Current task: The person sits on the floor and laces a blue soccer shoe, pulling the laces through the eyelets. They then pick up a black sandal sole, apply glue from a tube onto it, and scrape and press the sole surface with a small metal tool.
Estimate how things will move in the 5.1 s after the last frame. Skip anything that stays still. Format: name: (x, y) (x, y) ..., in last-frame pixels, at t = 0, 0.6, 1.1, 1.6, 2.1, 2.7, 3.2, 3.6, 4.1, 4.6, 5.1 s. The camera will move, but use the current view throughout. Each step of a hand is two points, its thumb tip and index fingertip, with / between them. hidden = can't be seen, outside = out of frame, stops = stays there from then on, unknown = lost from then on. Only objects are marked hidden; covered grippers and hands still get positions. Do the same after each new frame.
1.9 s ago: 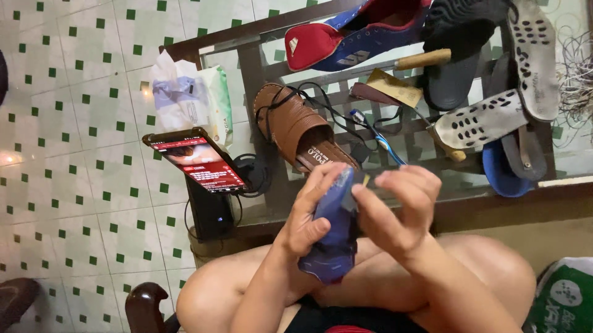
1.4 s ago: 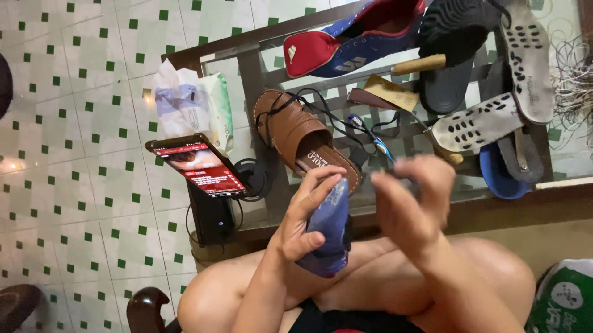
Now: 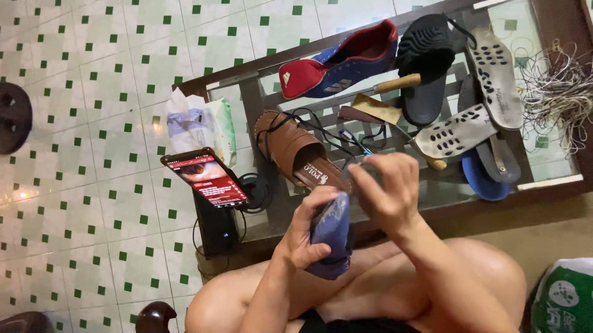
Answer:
blue soccer shoe with black laces: (331, 236) (333, 237) (315, 234) (346, 226) (336, 213) (316, 214) (319, 213) (320, 210) (317, 209) stops
small dark sandpaper piece: (350, 169) (353, 174) (357, 190) (372, 197) (373, 157) (361, 189) (349, 193) (355, 179) (343, 209) (363, 165) (337, 216)
left hand: (325, 249)/(331, 194) (329, 256)/(335, 199) (290, 184)/(330, 183) (328, 191)/(327, 188) (323, 220)/(327, 162) (288, 208)/(321, 163) (299, 210)/(325, 164) (302, 214)/(322, 162) (299, 211)/(321, 161) (297, 211)/(318, 164) (294, 206)/(316, 158)
right hand: (357, 181)/(353, 170) (362, 184)/(356, 173) (362, 185)/(365, 177) (365, 182)/(370, 179) (380, 157)/(383, 152) (364, 192)/(359, 194) (353, 194)/(344, 191) (360, 181)/(351, 177) (356, 196)/(349, 197) (363, 170)/(363, 167) (349, 207)/(342, 205)

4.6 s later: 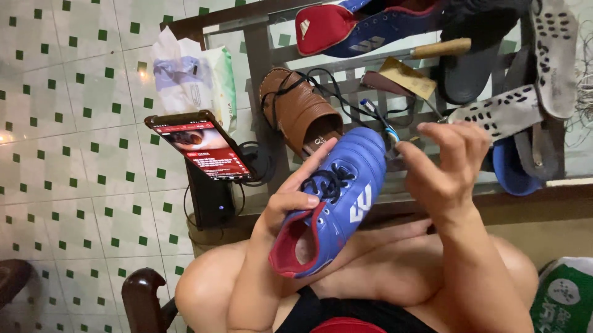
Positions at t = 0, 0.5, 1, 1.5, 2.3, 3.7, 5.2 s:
small dark sandpaper piece: (394, 154) (357, 211) (391, 161) (366, 202) (365, 200) (355, 203) (374, 185)
left hand: (311, 203)/(336, 145) (308, 196)/(335, 138) (307, 199)/(335, 141) (306, 198)/(335, 140) (304, 191)/(341, 142) (317, 203)/(339, 141) (319, 205)/(340, 141)
right hand: (392, 159)/(395, 156) (372, 201)/(366, 200) (395, 168)/(387, 168) (382, 193)/(374, 192) (376, 202)/(365, 204) (367, 202)/(361, 201) (391, 174)/(380, 176)

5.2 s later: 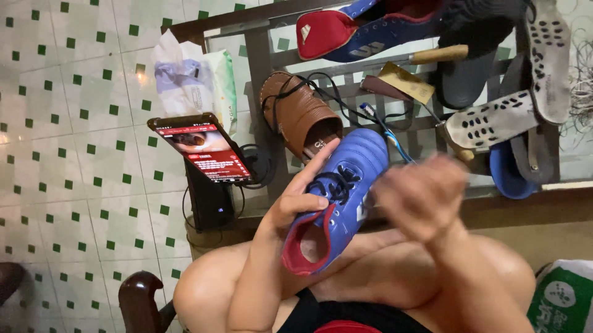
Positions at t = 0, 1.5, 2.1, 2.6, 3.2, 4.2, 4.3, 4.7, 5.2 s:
blue soccer shoe with black laces: (335, 199) (352, 209) (348, 211) (336, 202) (330, 204) (313, 135) (312, 131) (311, 127) (343, 158)
small dark sandpaper piece: (375, 187) (380, 168) (361, 194) (394, 144) (376, 136) (373, 147) stops
white and green plastic bag: (563, 299) (563, 299) (563, 299) (563, 299) (563, 299) outside outside outside outside
left hand: (321, 206)/(342, 143) (341, 213)/(363, 170) (340, 222)/(364, 174) (333, 213)/(345, 159) (329, 209)/(346, 166) (314, 113)/(325, 104) (311, 111)/(321, 104) (306, 109)/(288, 100) outside
right hand: (392, 176)/(381, 177) (383, 161)/(387, 158) (376, 186)/(359, 176) (397, 135)/(393, 126) (396, 131)/(395, 116) outside outside outside outside

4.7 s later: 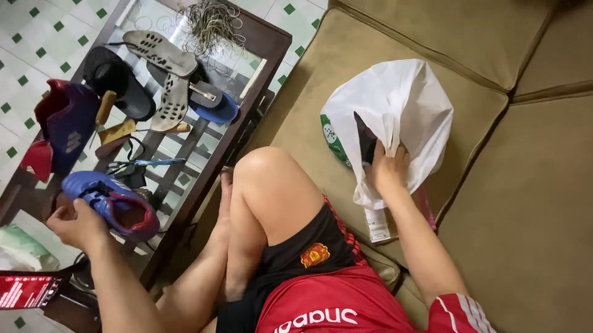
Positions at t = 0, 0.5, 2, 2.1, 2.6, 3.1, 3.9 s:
white and green plastic bag: (389, 128) (386, 129) (306, 140) stops
black slide sandal with patterned strap: (367, 144) (329, 162) (204, 202) (195, 198) (170, 199) (178, 203) (186, 137)
dark gray sandal sole: (188, 88) (188, 88) (188, 88) (188, 88) (186, 84) (193, 75) (200, 74)
gray perforated insole: (170, 103) (170, 103) (170, 103) (170, 103) (170, 103) (181, 96) (159, 99)
left hand: (78, 201)/(66, 209) (251, 183)/(240, 165) (150, 211)/(146, 194) (149, 209)/(138, 196) (131, 211)/(126, 197) (143, 217)/(139, 202) (122, 218)/(95, 218)
right hand: (364, 167)/(382, 138) (337, 189)/(338, 188) (260, 202)/(252, 193) (249, 183)/(244, 172) (210, 112)/(200, 77) (224, 88)/(214, 66) (183, 160)/(196, 143)

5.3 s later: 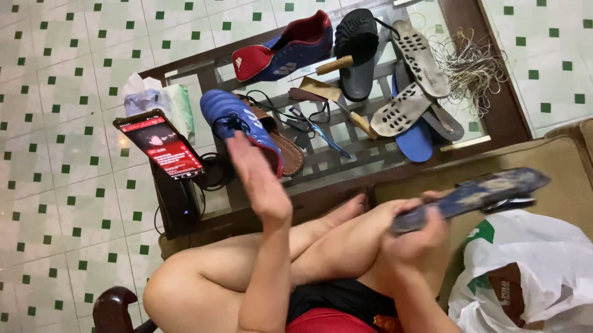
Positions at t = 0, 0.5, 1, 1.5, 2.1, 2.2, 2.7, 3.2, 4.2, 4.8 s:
black slide sandal with patterned strap: (471, 198) (341, 178) (334, 184) (337, 183) (343, 186) (343, 186) (343, 187) (339, 182) (360, 210) (352, 202)
dark gray sandal sole: (431, 109) (431, 109) (431, 109) (431, 109) (431, 109) (431, 109) (431, 109) (466, 116) (386, 195) (370, 191)
gray perforated insole: (401, 110) (401, 110) (401, 110) (401, 110) (401, 110) (401, 110) (401, 110) (409, 113) stops
gray perforated insole with logo: (420, 58) (420, 58) (420, 58) (420, 58) (420, 58) (420, 58) (420, 58) (434, 60) (430, 70) (430, 70)
left hand: (251, 171)/(231, 137) (341, 173)/(351, 162) (325, 165)/(346, 163) (308, 162)/(353, 162) (342, 184)/(361, 176) (342, 184)/(358, 180) (337, 187)/(345, 176) (333, 179)/(343, 171) (347, 207)/(355, 191) (339, 199)/(346, 194)
right hand: (429, 205)/(427, 185) (337, 227)/(359, 180) (358, 245)/(359, 237) (381, 235)/(379, 226) (445, 239)/(443, 219) (453, 236)/(437, 224) (438, 155)/(470, 136) (459, 148)/(490, 122) (366, 255)/(402, 247) (359, 260)/(376, 255)

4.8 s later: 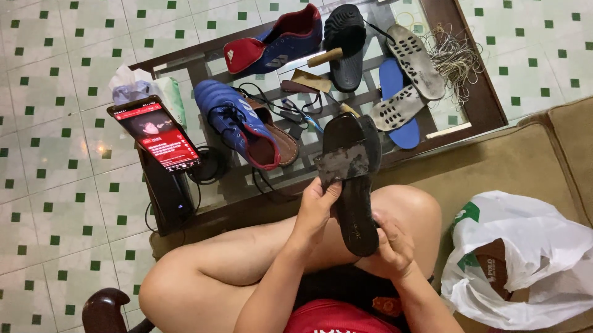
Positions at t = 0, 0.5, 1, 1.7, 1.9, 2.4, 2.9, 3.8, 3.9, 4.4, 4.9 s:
black slide sandal with patterned strap: (351, 183) (323, 176) (341, 149) (341, 138) (357, 123) (382, 137) (392, 142) (387, 150) (386, 150) (361, 158) (358, 171)
dark gray sandal sole: (369, 171) (336, 179) (345, 139) (341, 133) (355, 116) (377, 130) (385, 138) (378, 148) (377, 149) (353, 149) hidden
left hand: (338, 181)/(344, 177) (321, 177)/(311, 154) (330, 174)/(311, 151) (346, 154)/(324, 136) (343, 147)/(335, 126) (356, 174)/(337, 148) (368, 191)/(356, 158) (370, 216)/(353, 190) (369, 216)/(351, 190) (354, 208)/(360, 180) (344, 224)/(359, 193)
right hand: (360, 238)/(378, 228) (370, 232)/(367, 214) (356, 147)/(334, 115) (335, 146)/(337, 129) (362, 116)/(362, 107) (436, 97)/(412, 99) (437, 97)/(414, 101) (420, 99)/(400, 101) (417, 100)/(397, 102) (389, 113)/(375, 104) (388, 151)/(366, 132)

